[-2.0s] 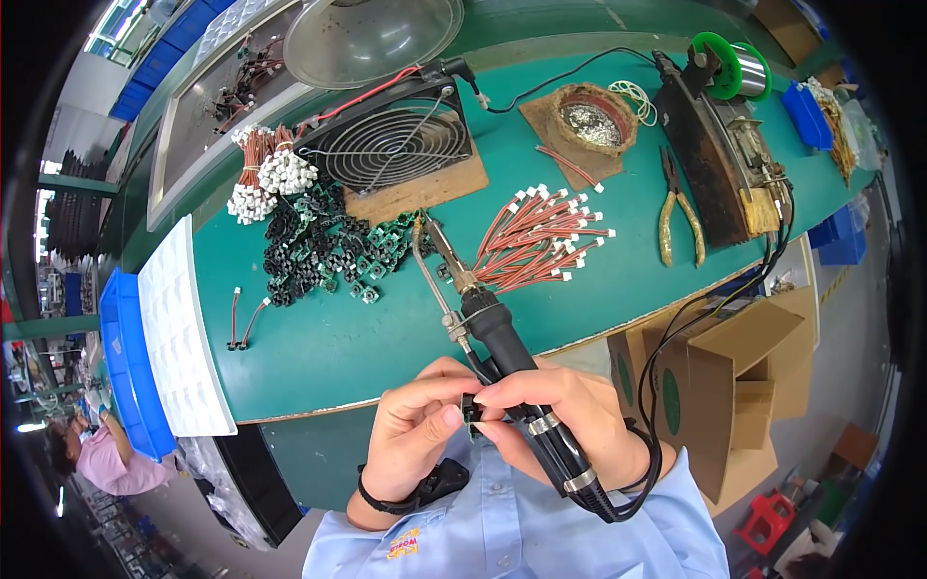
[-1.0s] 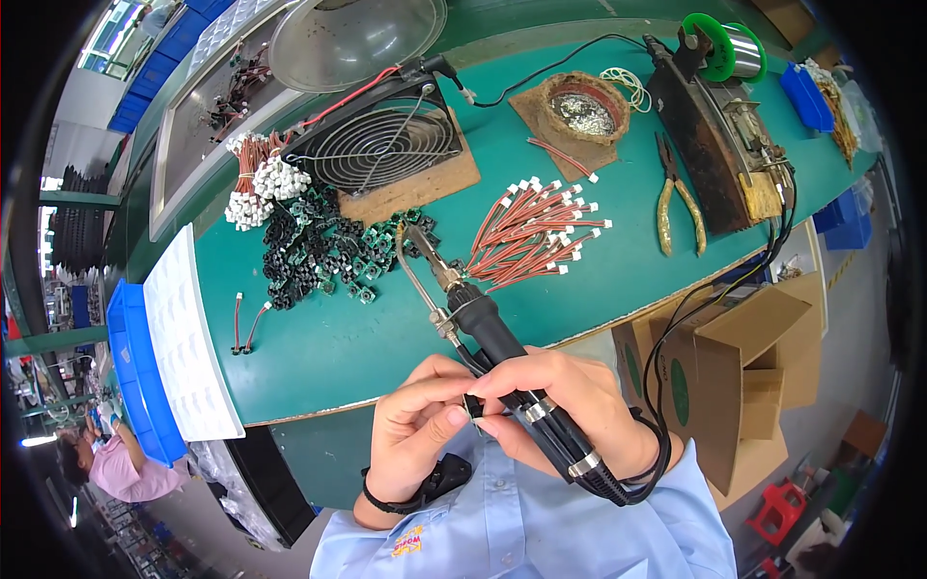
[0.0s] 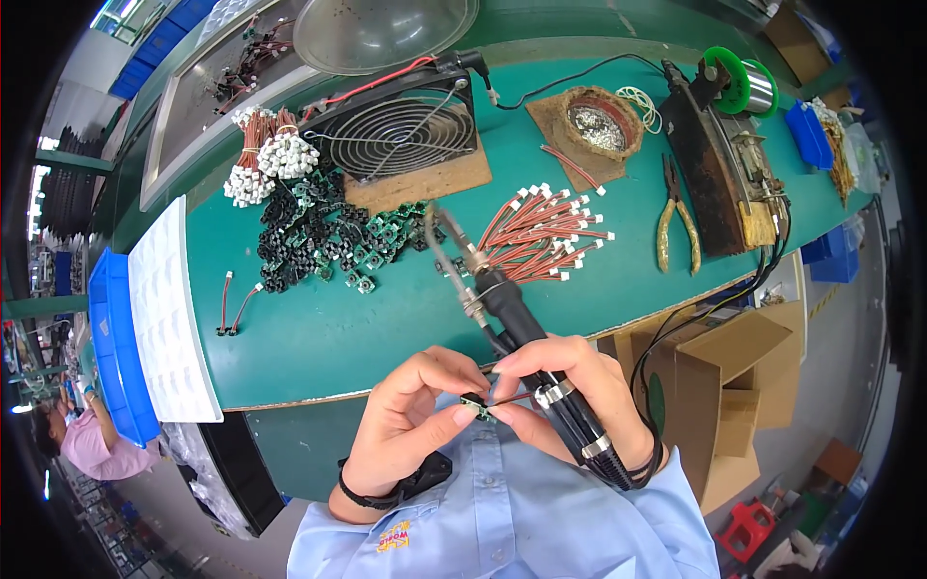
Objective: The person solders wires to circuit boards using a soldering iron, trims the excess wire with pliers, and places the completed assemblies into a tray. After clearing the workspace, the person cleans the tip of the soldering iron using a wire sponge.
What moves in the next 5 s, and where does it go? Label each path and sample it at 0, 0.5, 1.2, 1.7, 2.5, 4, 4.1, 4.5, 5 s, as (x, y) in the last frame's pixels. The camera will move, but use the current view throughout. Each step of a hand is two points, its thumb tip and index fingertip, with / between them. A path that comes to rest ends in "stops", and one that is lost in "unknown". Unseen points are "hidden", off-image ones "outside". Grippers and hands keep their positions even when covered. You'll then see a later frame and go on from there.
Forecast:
soldering iron with black handle: (514, 316) (645, 305) (564, 419) (563, 418) (565, 418) (663, 335) (662, 330) (659, 257) (519, 263)
small green circuit board: (479, 410) (454, 360) (445, 330) (445, 330) (447, 330) (440, 381) (439, 383) (424, 372) (391, 367)
small green circuit board: hidden hidden hidden hidden hidden (417, 365) (416, 365) (403, 361) (374, 355)
red and black wire with white plug: (513, 398) (500, 326) (469, 288) (470, 289) (472, 291) (486, 330) (485, 332) (465, 323) (427, 322)
left hand: (468, 410)/(468, 391) (444, 357)/(438, 346) (438, 335)/(429, 329) unknown
right hand: (498, 412)/(506, 365) (612, 414)/(656, 296) (541, 452)/(569, 420) (543, 452)/(569, 420) (542, 446)/(568, 421) (631, 362)/(668, 331) (632, 352)/(670, 319) (622, 257)/(643, 218) (523, 310)/(511, 295)

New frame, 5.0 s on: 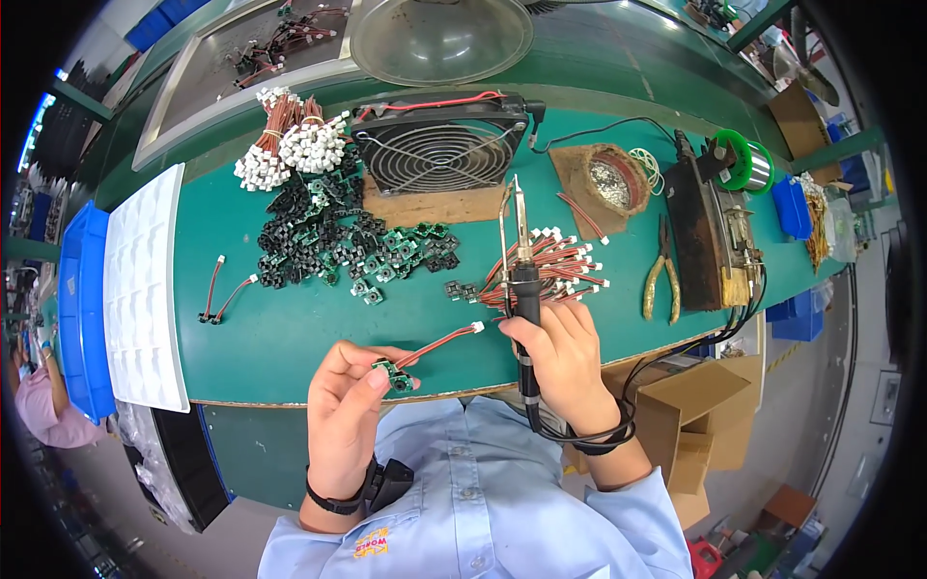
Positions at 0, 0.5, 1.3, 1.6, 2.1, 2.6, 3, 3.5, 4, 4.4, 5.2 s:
soldering iron with black handle: (526, 297) (536, 293) (571, 351) (571, 349) (538, 360) (526, 363) (526, 361) (524, 357) (524, 354) (527, 353) (639, 358)
small green circuit board: (400, 381) (396, 383) hidden hidden hidden hidden hidden hidden hidden hidden (450, 367)
small green circuit board: (384, 368) (379, 370) (496, 411) (481, 400) (470, 409) (465, 411) (467, 410) (468, 411) (475, 412) (477, 413) (430, 351)
red and black wire with white plug: (440, 342) (434, 342) hidden hidden hidden hidden hidden hidden hidden hidden (511, 351)
red and black wire with white plug: hidden hidden hidden (513, 406) (493, 407) (483, 413) (486, 412) (485, 415) (490, 415) (494, 413) (452, 335)
left hand: (380, 371)/(377, 364) (376, 376)/(375, 366) (494, 423)/(503, 390) (475, 412)/(472, 380) (451, 410)/(475, 384) (446, 409)/(468, 379) (447, 408)/(469, 378) (452, 411)/(469, 384) (462, 412)/(476, 387) (466, 416)/(476, 391) (436, 361)/(435, 349)
right hand: (521, 340)/(516, 325) (527, 339)/(521, 317) (522, 406)/(549, 389) (522, 420)/(566, 393) (493, 434)/(536, 410) (483, 443)/(523, 418) (487, 443)/(526, 415) (486, 444)/(521, 411) (500, 442)/(520, 403) (504, 437)/(524, 399) (553, 428)/(612, 358)

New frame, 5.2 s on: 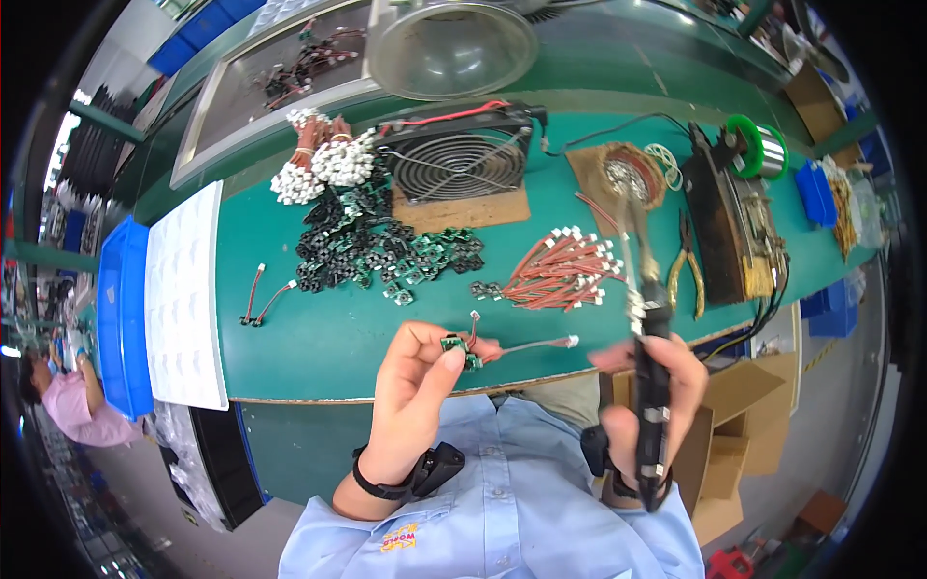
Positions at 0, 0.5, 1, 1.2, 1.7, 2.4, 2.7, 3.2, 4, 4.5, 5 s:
soldering iron with black handle: (653, 347) (574, 445) (571, 440) (574, 438) (574, 438) (573, 438) (574, 441) (637, 446) (598, 294) (589, 282) (590, 288)
small green circuit board: (472, 360) (455, 341) (459, 345) (462, 345) (468, 345) (466, 346) (465, 346) (458, 353) (285, 353) hidden hidden
small green circuit board: (453, 345) (435, 331) (440, 336) (444, 336) (450, 336) (448, 337) (447, 337) (438, 338) (274, 347) hidden hidden
red and black wire with white plug: (530, 345) (502, 310) (502, 312) (503, 312) (506, 312) (506, 313) (506, 314) (517, 327) (317, 339) hidden hidden
red and black wire with white plug: (474, 330) (436, 306) (437, 310) (439, 311) (444, 312) (444, 313) (445, 314) (457, 325) (299, 324) hidden hidden
left hand: (459, 354)/(458, 343) (450, 341)/(443, 332) (455, 346)/(444, 336) unknown
right hand: (568, 418)/(627, 349) (554, 471)/(571, 444) stops

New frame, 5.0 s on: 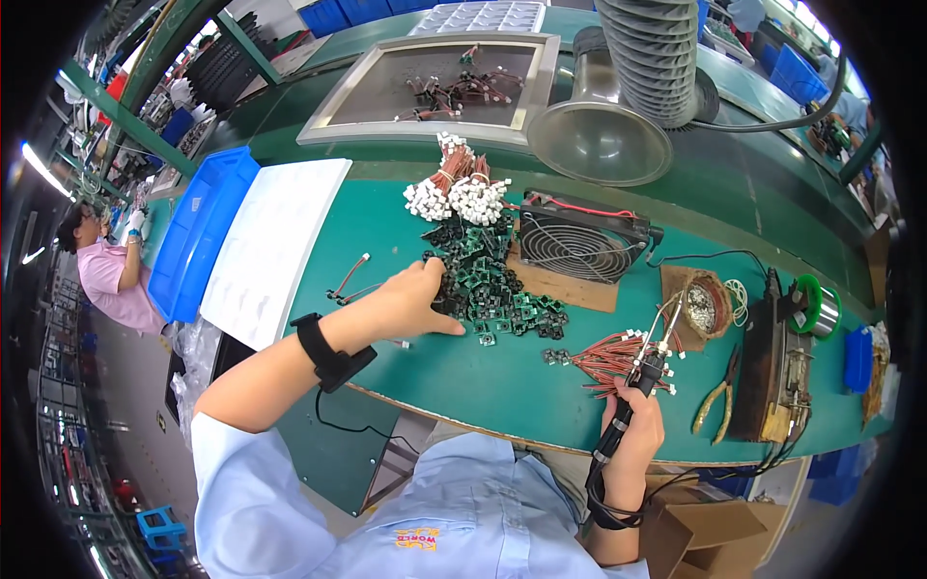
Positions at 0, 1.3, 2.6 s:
soldering iron with black handle: (639, 386) (617, 435) (644, 440)
handful of small green and black circuit boards: (466, 285) (523, 336) (523, 336)
left hand: (455, 327)/(436, 280) (551, 455)/(562, 430) (516, 417)/(518, 410)
right hand: (614, 398)/(626, 386) (583, 456)/(587, 447) (599, 459)/(630, 453)

